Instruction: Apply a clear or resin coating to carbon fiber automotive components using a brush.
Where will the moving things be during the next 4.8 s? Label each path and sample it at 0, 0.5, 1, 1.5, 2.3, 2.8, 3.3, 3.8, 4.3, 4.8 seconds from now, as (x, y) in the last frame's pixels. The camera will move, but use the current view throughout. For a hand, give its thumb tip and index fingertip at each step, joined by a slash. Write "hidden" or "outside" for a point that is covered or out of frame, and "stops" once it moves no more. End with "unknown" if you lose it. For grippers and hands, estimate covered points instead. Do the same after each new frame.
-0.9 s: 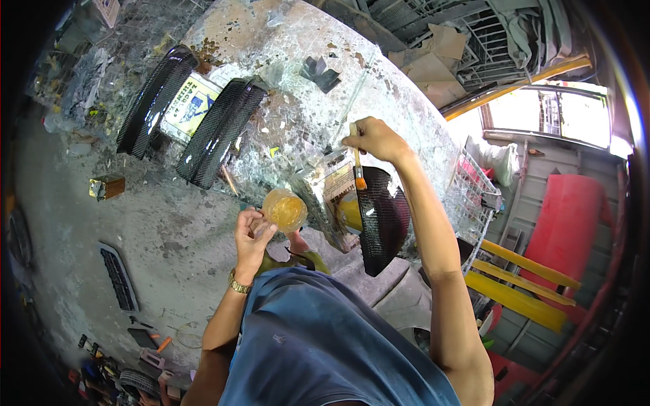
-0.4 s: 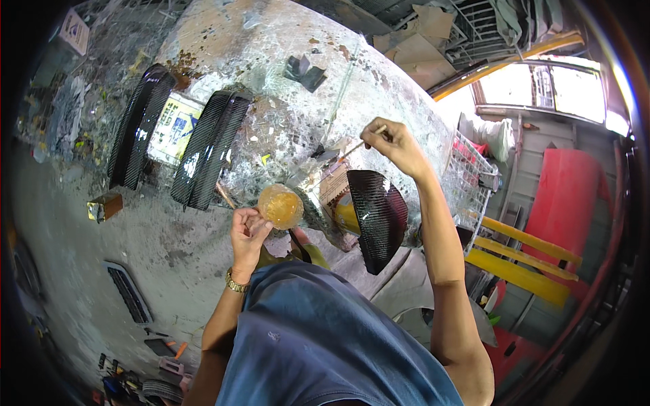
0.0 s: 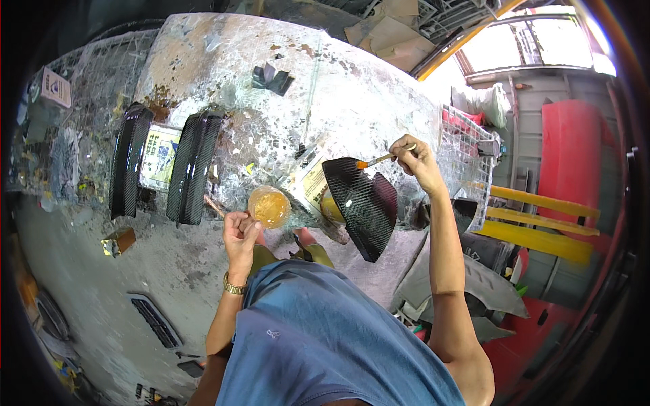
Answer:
clear plastic cup of amber resin: (268, 207) (267, 206) (266, 208) (266, 205) (264, 210) (272, 225) (300, 258) (288, 296) (242, 307) (197, 306)
small paintbrush with orange bristles: (382, 158) (418, 194) (352, 143) (413, 187) (415, 202) (375, 160) (419, 228) (404, 230) (367, 258) (286, 304)
left hand: (260, 223)/(247, 216) (256, 218)/(246, 213) (254, 222)/(245, 217) (254, 218)/(244, 212) (250, 220)/(242, 216) (259, 237)/(251, 233) (285, 278)/(278, 266) (284, 313)/(278, 308) (237, 324)/(231, 318) (193, 318)/(188, 314)
right hand: (395, 149)/(393, 153) (425, 185)/(425, 187) (354, 134)/(355, 134) (425, 181)/(421, 183) (427, 199)/(423, 201) (386, 154)/(384, 151) (439, 224)/(434, 227) (429, 228)/(419, 223) (397, 256)/(385, 251) (305, 307)/(299, 301)

